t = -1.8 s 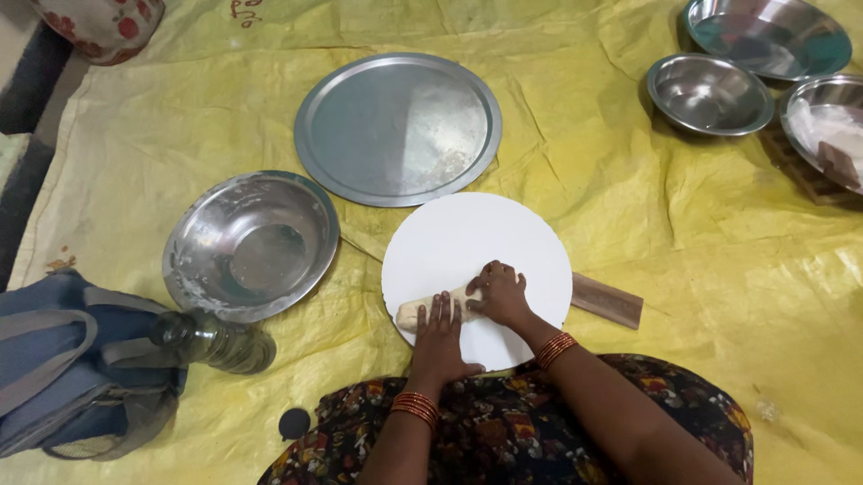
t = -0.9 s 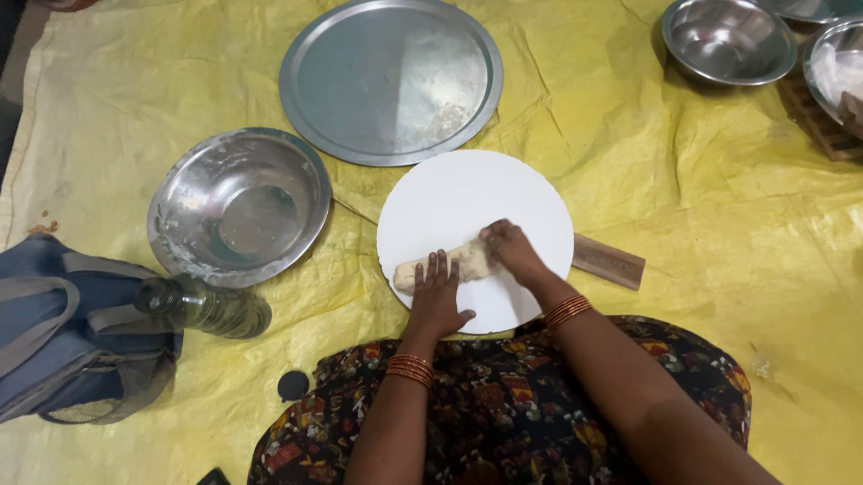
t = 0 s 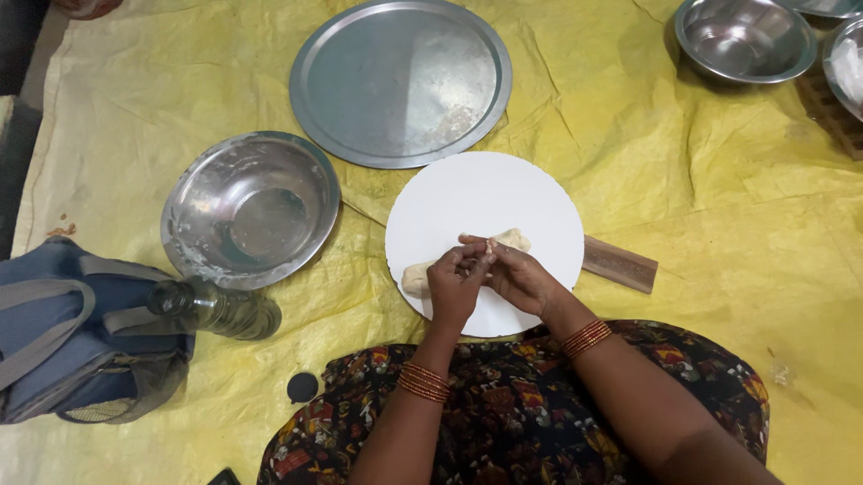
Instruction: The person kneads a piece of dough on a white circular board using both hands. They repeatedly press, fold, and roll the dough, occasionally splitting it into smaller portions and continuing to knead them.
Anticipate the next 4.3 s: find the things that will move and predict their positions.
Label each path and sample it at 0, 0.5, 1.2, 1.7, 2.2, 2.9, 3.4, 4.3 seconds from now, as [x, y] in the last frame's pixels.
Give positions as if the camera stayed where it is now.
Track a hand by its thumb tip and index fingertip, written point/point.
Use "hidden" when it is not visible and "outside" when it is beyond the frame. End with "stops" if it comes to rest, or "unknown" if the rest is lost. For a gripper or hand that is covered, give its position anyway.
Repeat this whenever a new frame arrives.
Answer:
left hand: [492, 257]/[485, 247] [471, 255]/[474, 256] [465, 253]/[468, 250] [470, 257]/[470, 258] [443, 260]/[443, 263] [443, 284]/[444, 280] [454, 281]/[444, 274] [461, 283]/[447, 253]
right hand: [492, 240]/[461, 242] [479, 249]/[460, 245] [483, 241]/[476, 238] [483, 242]/[484, 240] [501, 234]/[500, 239] [481, 280]/[485, 272] [474, 271]/[480, 264] [467, 294]/[470, 242]

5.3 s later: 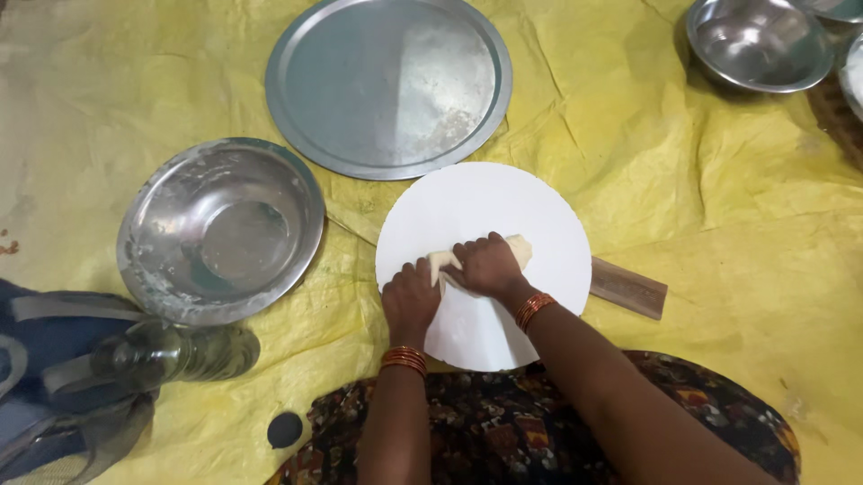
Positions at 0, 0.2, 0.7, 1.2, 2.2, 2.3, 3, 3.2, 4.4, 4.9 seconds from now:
pale dough piece: [456, 263] [462, 276] [472, 301] [480, 305] [483, 291] [485, 290] [476, 291] [478, 288] [473, 289] [485, 281]
left hand: [441, 273]/[422, 268] [453, 301]/[433, 279] [465, 340]/[454, 331] [458, 345]/[439, 296] [483, 328]/[476, 295] [488, 322]/[485, 284] [496, 346]/[502, 293] [494, 350]/[500, 297] [497, 355]/[502, 297] [495, 359]/[503, 298]
right hand: [445, 270]/[464, 261] [456, 293]/[469, 267] [487, 334]/[482, 303] [513, 278]/[533, 258] [527, 270]/[524, 254] [536, 268]/[525, 253] [504, 286]/[511, 252] [517, 259]/[523, 247] [490, 289]/[496, 241] [521, 224]/[523, 214]

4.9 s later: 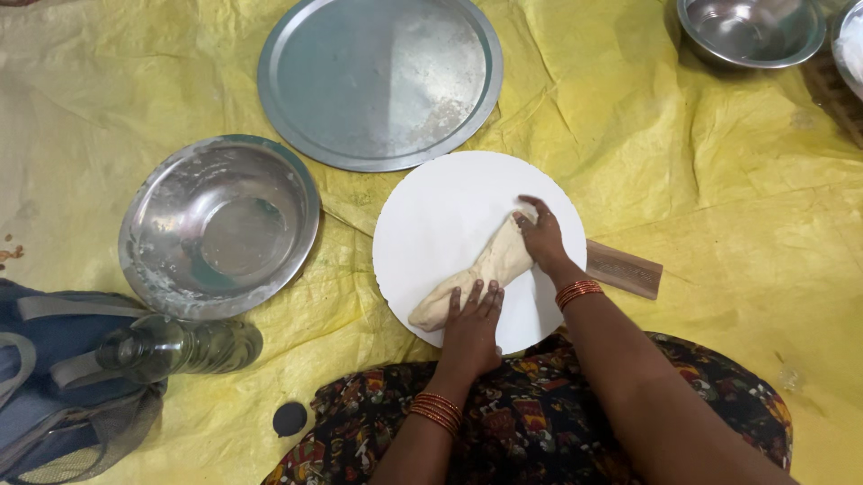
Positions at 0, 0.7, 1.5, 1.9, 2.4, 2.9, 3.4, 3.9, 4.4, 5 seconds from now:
pale dough piece: [480, 273] [481, 278] [474, 275] [474, 278] [475, 278] [484, 283] [463, 276] [470, 268] [462, 287] [470, 269]
left hand: [492, 350]/[498, 289] [494, 350]/[500, 291] [497, 353]/[504, 292] [498, 356]/[499, 297] [503, 351]/[504, 302] [488, 315]/[480, 288] [471, 357]/[474, 292] [474, 350]/[477, 295] [471, 350]/[478, 296] [478, 352]/[477, 295]
right hand: [515, 215]/[516, 205] [501, 265]/[525, 215] [480, 259]/[511, 213] [469, 250]/[482, 223] [475, 209]/[488, 210] [528, 254]/[535, 232] [448, 271]/[450, 245] [440, 214]/[466, 200] [478, 278]/[492, 260] [441, 224]/[463, 218]

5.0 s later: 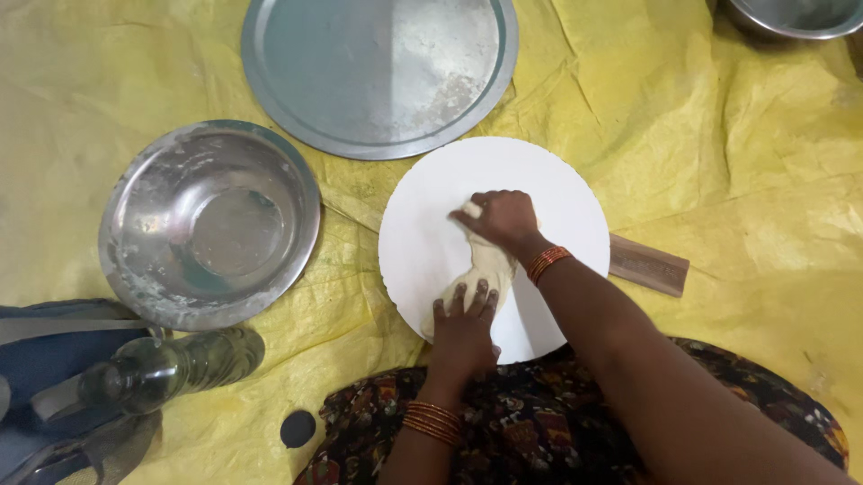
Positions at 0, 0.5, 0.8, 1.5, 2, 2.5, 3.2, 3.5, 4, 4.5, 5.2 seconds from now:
pale dough piece: [485, 265] [473, 278] [493, 280] [478, 263] [478, 286] [476, 282] [480, 287] [482, 295] [484, 269] [497, 281] [475, 299]
left hand: [495, 352]/[493, 292] [516, 360]/[489, 282] [516, 360]/[489, 291] [512, 364]/[489, 280] [517, 369]/[495, 292] [519, 370]/[493, 288] [517, 365]/[490, 298] [520, 368]/[494, 301] [513, 363]/[492, 289] [525, 359]/[493, 288] [521, 344]/[495, 273]
right hand: [454, 218]/[476, 209] [470, 262]/[487, 240] [561, 246]/[553, 251] [454, 214]/[485, 204] [499, 291]/[511, 263] [457, 267]/[468, 253] [486, 304]/[486, 269] [498, 293]/[507, 283] [464, 244]/[475, 240] [528, 238]/[533, 239] [515, 228]/[535, 198]

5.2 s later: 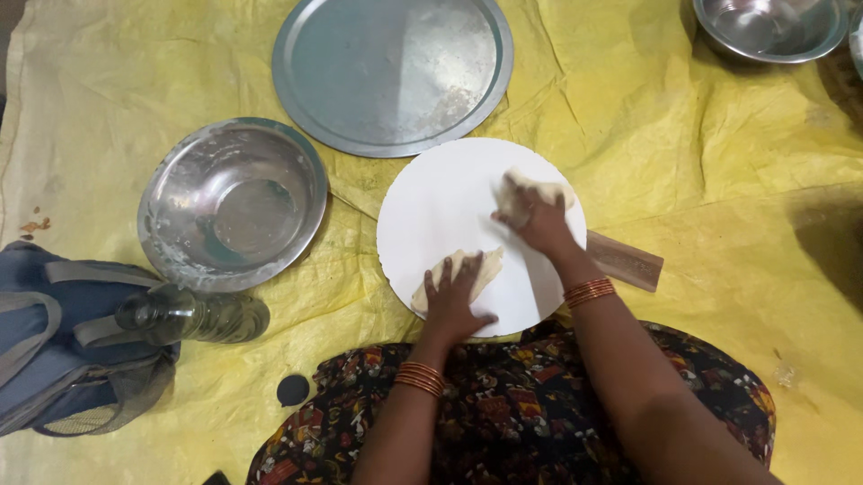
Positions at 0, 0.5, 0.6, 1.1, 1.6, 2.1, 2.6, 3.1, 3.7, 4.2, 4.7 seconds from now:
pale dough piece: [458, 278] [456, 272] [444, 257] [441, 234] [432, 212] [462, 247] [458, 251] [457, 228] [481, 273] [448, 248] [458, 272]
ridged pale dough piece: [534, 197] [515, 208] [519, 201] stops
left hand: [500, 322]/[479, 254] [461, 286]/[434, 266] [448, 265]/[427, 261] [430, 318]/[423, 303] [433, 319]/[428, 321] [439, 326]/[433, 303] [431, 302]/[434, 299] [435, 325]/[429, 315] [440, 327]/[429, 313] [434, 315]/[430, 323] [437, 306]/[434, 311]
right hand: [497, 212]/[517, 185] [544, 175]/[537, 175] [537, 177]/[531, 176] [445, 240]/[454, 210] [410, 216]/[433, 212] [438, 289]/[441, 264] [420, 275]/[421, 256] [407, 242]/[425, 234] [485, 253]/[516, 237] [414, 238]/[433, 233] [443, 274]/[458, 269]

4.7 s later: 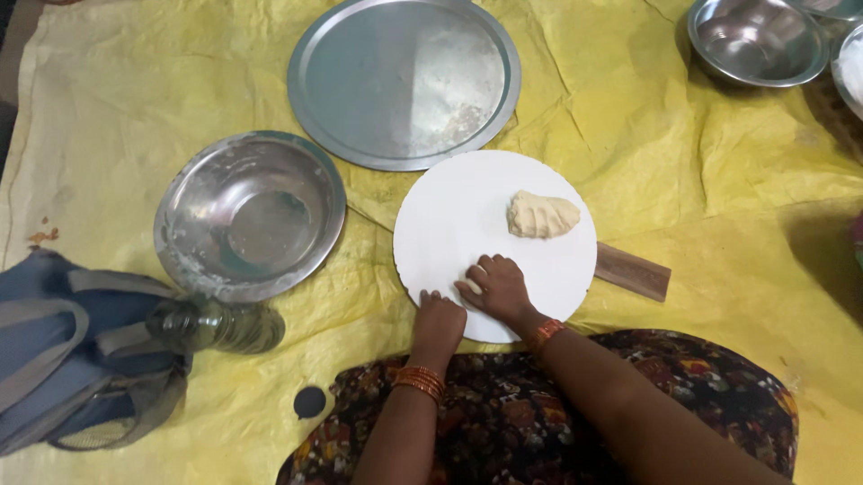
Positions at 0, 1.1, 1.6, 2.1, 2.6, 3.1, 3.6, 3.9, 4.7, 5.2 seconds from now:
pale dough piece: [475, 283] [460, 250] stops
dark round bottle cap: [310, 401] [310, 401] [310, 401] [293, 384] [165, 300] [149, 305] [152, 309] [155, 306] [157, 308] [163, 333]
translucent green water bottle: [220, 327] [220, 327] [205, 339] [219, 317] [219, 317] [219, 317] [219, 317] [219, 317] [219, 317] [213, 327]
left hand: [452, 317]/[448, 323] [271, 366]/[246, 378] [245, 340]/[169, 350] [311, 391]/[290, 361] [197, 304]/[152, 277] [186, 296]/[107, 292] [179, 308]/[93, 279] [180, 311]/[108, 286] [201, 307]/[98, 302] [220, 322]/[134, 331]
right hand: [460, 285]/[475, 280] [435, 266]/[449, 247] [427, 247]/[446, 236] [447, 271]/[458, 227] stops

